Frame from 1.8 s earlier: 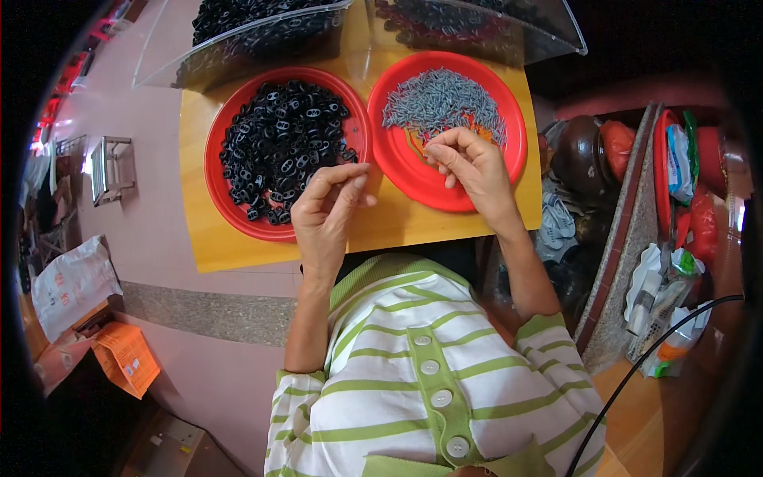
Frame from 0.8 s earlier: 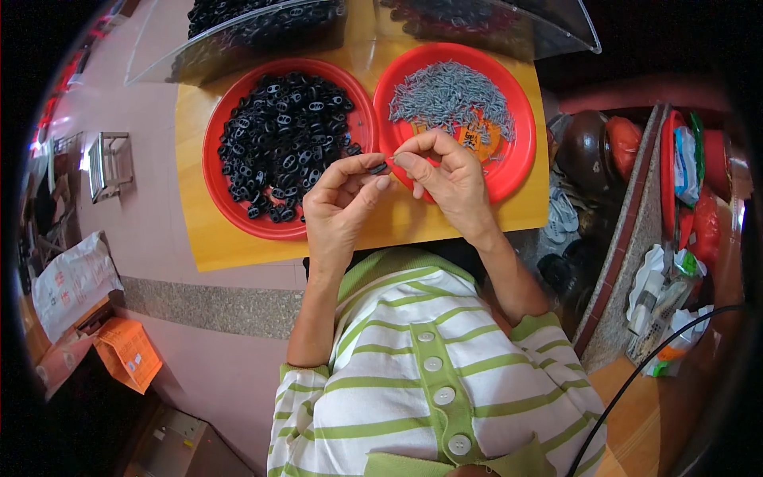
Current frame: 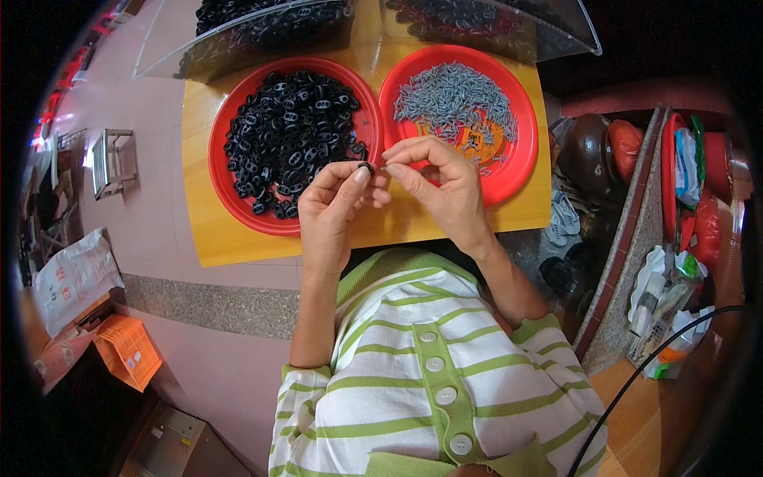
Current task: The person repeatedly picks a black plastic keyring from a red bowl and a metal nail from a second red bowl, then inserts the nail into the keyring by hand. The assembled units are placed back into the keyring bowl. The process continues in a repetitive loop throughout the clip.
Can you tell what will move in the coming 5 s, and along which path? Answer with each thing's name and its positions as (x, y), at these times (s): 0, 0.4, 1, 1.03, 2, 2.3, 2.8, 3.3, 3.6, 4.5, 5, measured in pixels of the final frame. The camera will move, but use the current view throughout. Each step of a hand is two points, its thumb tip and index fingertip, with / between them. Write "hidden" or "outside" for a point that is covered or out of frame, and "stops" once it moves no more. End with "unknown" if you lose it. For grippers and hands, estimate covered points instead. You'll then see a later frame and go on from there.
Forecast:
black plastic oval piece: (365, 168) (369, 167) (368, 168) (370, 168) (364, 169) (333, 177) (323, 185) (320, 182) (331, 175) (353, 154) (355, 155)
small gray metal nail: (381, 167) (378, 166) (376, 169) (377, 169) (370, 169) (342, 179) hidden hidden hidden hidden hidden
black plastic oval piece: hidden hidden hidden hidden hidden hidden hidden (320, 145) (353, 146) (366, 142) (361, 149)
left hand: (361, 172)/(369, 168) (360, 172)/(369, 167) (365, 172)/(373, 171) (366, 172)/(375, 171) (361, 174)/(369, 171) (327, 183)/(336, 178) (319, 192)/(326, 187) (317, 189)/(323, 184) (327, 181)/(334, 175) (351, 162)/(356, 157) (351, 163)/(356, 153)
right hand: (395, 172)/(396, 163) (392, 167)/(392, 163) (386, 170)/(386, 168) (386, 170)/(386, 168) (381, 169)/(379, 167) (352, 172)/(350, 170) (323, 161)/(316, 148) (326, 152)/(325, 139) (357, 143)/(355, 137) (379, 149)/(373, 133) (376, 154)/(371, 144)

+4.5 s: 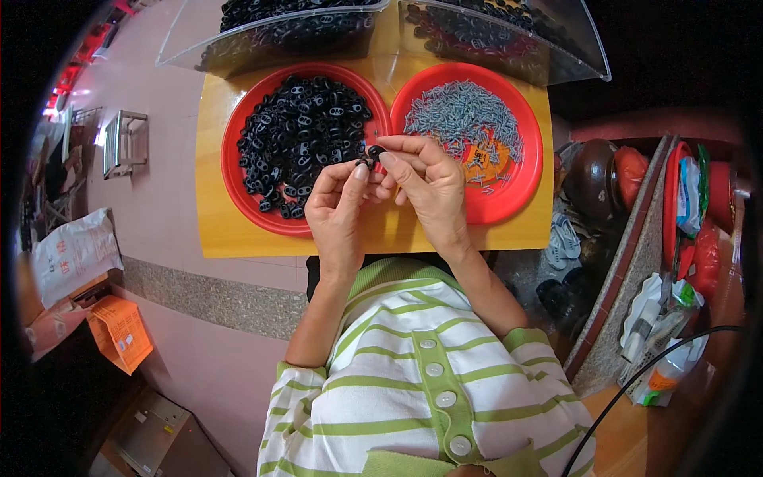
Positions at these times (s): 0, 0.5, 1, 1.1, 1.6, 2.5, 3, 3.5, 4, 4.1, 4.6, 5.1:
black plastic oval piece: (362, 162) (364, 163) (363, 166) (360, 164) (359, 166) (362, 188) (361, 197) (559, 10) hidden hidden hidden hidden
black plastic oval piece: (376, 151) (371, 158) (367, 161) (363, 162) (362, 166) (363, 188) (362, 198) (559, 10) hidden hidden hidden hidden
black plastic oval piece: hidden hidden hidden hidden hidden hidden hidden hidden hidden (326, 169) (360, 175) (420, 184)
small gray metal nail: hidden hidden hidden hidden hidden hidden hidden hidden hidden hidden (437, 169) (426, 182)
left hand: (360, 169)/(365, 165) (360, 171)/(365, 161) (357, 172)/(365, 166) (349, 172)/(359, 168) (336, 170)/(349, 159) (355, 197)/(349, 182) (352, 200)/(349, 190) (341, 162)/(331, 153) (337, 162)/(332, 153) (336, 162)/(332, 154) (359, 181)/(360, 171) (420, 188)/(417, 181)
right hand: (387, 159)/(383, 144) (384, 164)/(381, 154) (376, 171)/(374, 158) (372, 175)/(369, 156) (367, 185)/(368, 156) (366, 203)/(366, 183) (362, 208)/(361, 192) (556, 22)/(564, 3) (456, 171)/(459, 166) (452, 171)/(458, 167) (444, 172)/(445, 170) (435, 182)/(434, 182)

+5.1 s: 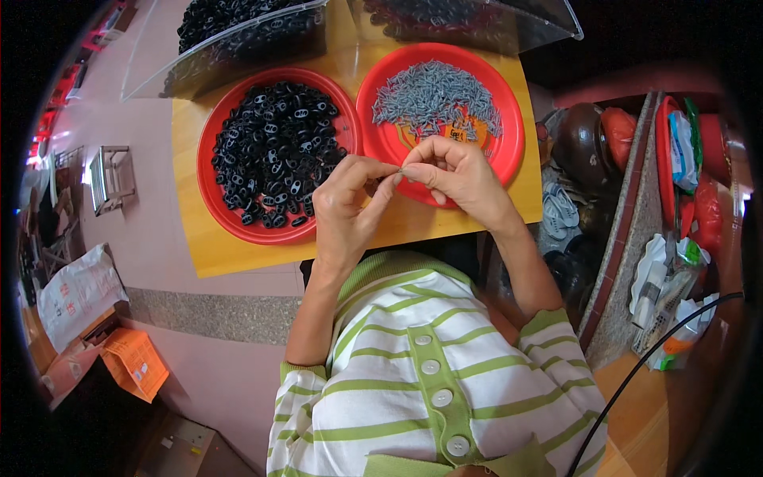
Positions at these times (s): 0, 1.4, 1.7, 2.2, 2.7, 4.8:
black plastic oval piece: (395, 174) (367, 178) (368, 177) (342, 181) (342, 180) (321, 188)
small gray metal nail: (401, 171) (384, 168) (381, 175) (375, 174) (349, 186) hidden
left hand: (396, 178)/(391, 171) (370, 187)/(369, 164) (367, 186)/(365, 170) (339, 187)/(346, 173) (336, 185)/(343, 170) (315, 194)/(321, 185)
right hand: (410, 169)/(410, 169) (399, 170)/(398, 165) (394, 176)/(394, 170) (389, 180)/(390, 169) (370, 208)/(365, 193) (340, 160)/(335, 150)

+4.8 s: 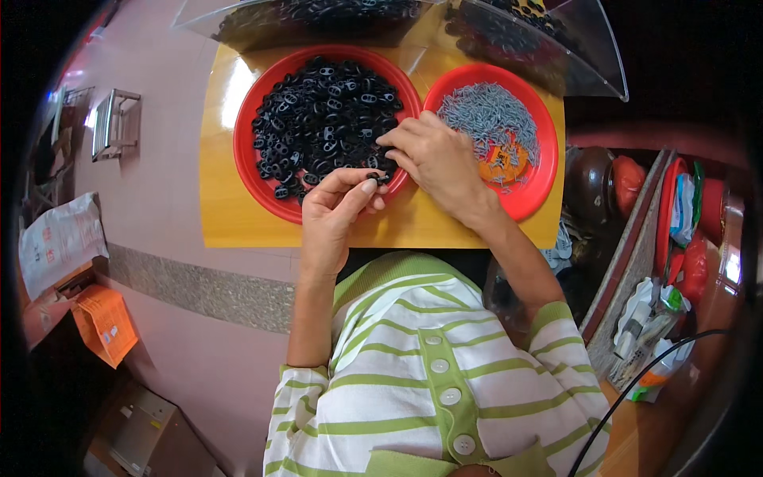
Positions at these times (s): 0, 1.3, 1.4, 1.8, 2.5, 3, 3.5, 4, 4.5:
black plastic oval piece: (376, 178) (387, 171) (388, 171) (391, 170) (383, 169) (390, 174) (400, 181) (399, 201) (582, 32)
black plastic oval piece: (384, 150) (404, 167) (403, 167) (398, 167) (387, 170) (393, 174) (402, 181) (400, 201) (582, 32)
left hand: (368, 183)/(375, 175) (385, 179)/(389, 170) (385, 179)/(390, 170) (386, 180)/(391, 169) (363, 175)/(372, 171) (371, 180)/(380, 177) (381, 186)/(387, 165) (382, 204)/(387, 191) (378, 152)/(373, 140)
right hand: (394, 154)/(391, 144) (415, 174)/(410, 157) (414, 175)/(409, 158) (410, 177)/(406, 162) (391, 192)/(396, 161) (396, 193)/(401, 162) (402, 201)/(409, 175) (397, 215)/(403, 194) (578, 40)/(589, 25)

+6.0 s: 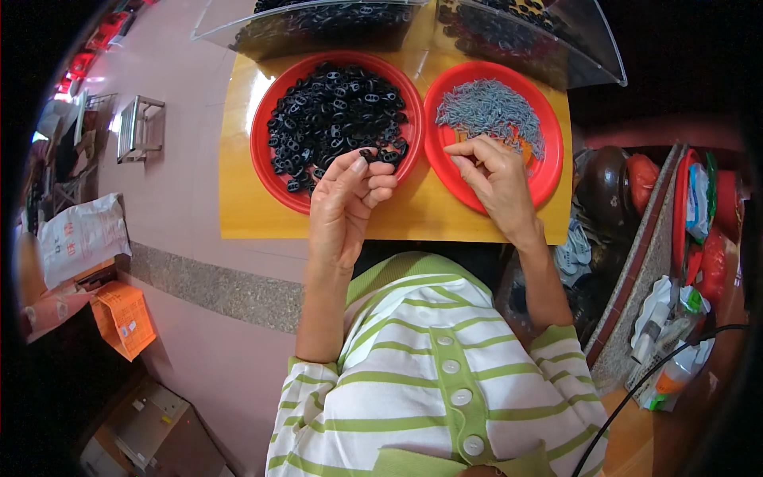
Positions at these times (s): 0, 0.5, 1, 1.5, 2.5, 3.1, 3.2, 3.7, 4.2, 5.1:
black plastic oval piece: (366, 156) (372, 159) (391, 161) (394, 159) (388, 167) (388, 173) (386, 167) (391, 167) (384, 162) (390, 159)
small gray metal nail: hidden (424, 166) (414, 154) (403, 153) (395, 167) (397, 178) hidden hidden hidden hidden
black plastic oval piece: hidden hidden hidden hidden hidden hidden hidden (401, 120) (416, 133) (407, 155)
left hand: (355, 162)/(368, 151) (364, 161)/(372, 151) (384, 163)/(389, 156) (385, 163)/(398, 156) (383, 171)/(393, 167) (385, 173)/(392, 171) (384, 171)/(390, 171) (389, 170)/(395, 169) (384, 166)/(389, 163) (387, 164)/(395, 154)
right hand: (462, 160)/(457, 151) (436, 170)/(434, 162) (425, 158)/(424, 149) (414, 153)/(408, 144) (406, 166)/(402, 159) (407, 174)/(403, 169) (411, 154)/(410, 142) (404, 126)/(407, 115) (418, 140)/(417, 131) (419, 166)/(413, 148)

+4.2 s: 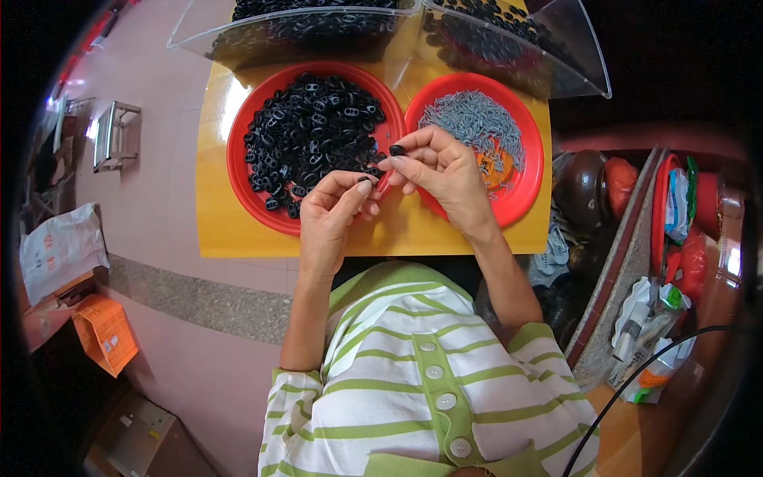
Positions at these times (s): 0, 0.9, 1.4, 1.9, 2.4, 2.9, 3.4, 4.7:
black plastic oval piece: (364, 180) (371, 178) (367, 179) (373, 183) (379, 186) (379, 185) (378, 186) (384, 204)
black plastic oval piece: (397, 150) (388, 174) (396, 173) (390, 180) (389, 183) (383, 184) (380, 186) (385, 205)
left hand: (364, 184)/(369, 181) (368, 184)/(376, 173) (365, 184)/(371, 179) (375, 189)/(376, 184) (378, 193)/(383, 187) (373, 191)/(381, 187) (363, 190)/(373, 189) (373, 214)/(371, 199)
right hand: (399, 158)/(398, 148) (400, 185)/(393, 166) (401, 182)/(398, 162) (400, 188)/(392, 169) (400, 193)/(394, 176) (397, 195)/(392, 173) (388, 200)/(389, 173) (386, 220)/(387, 196)

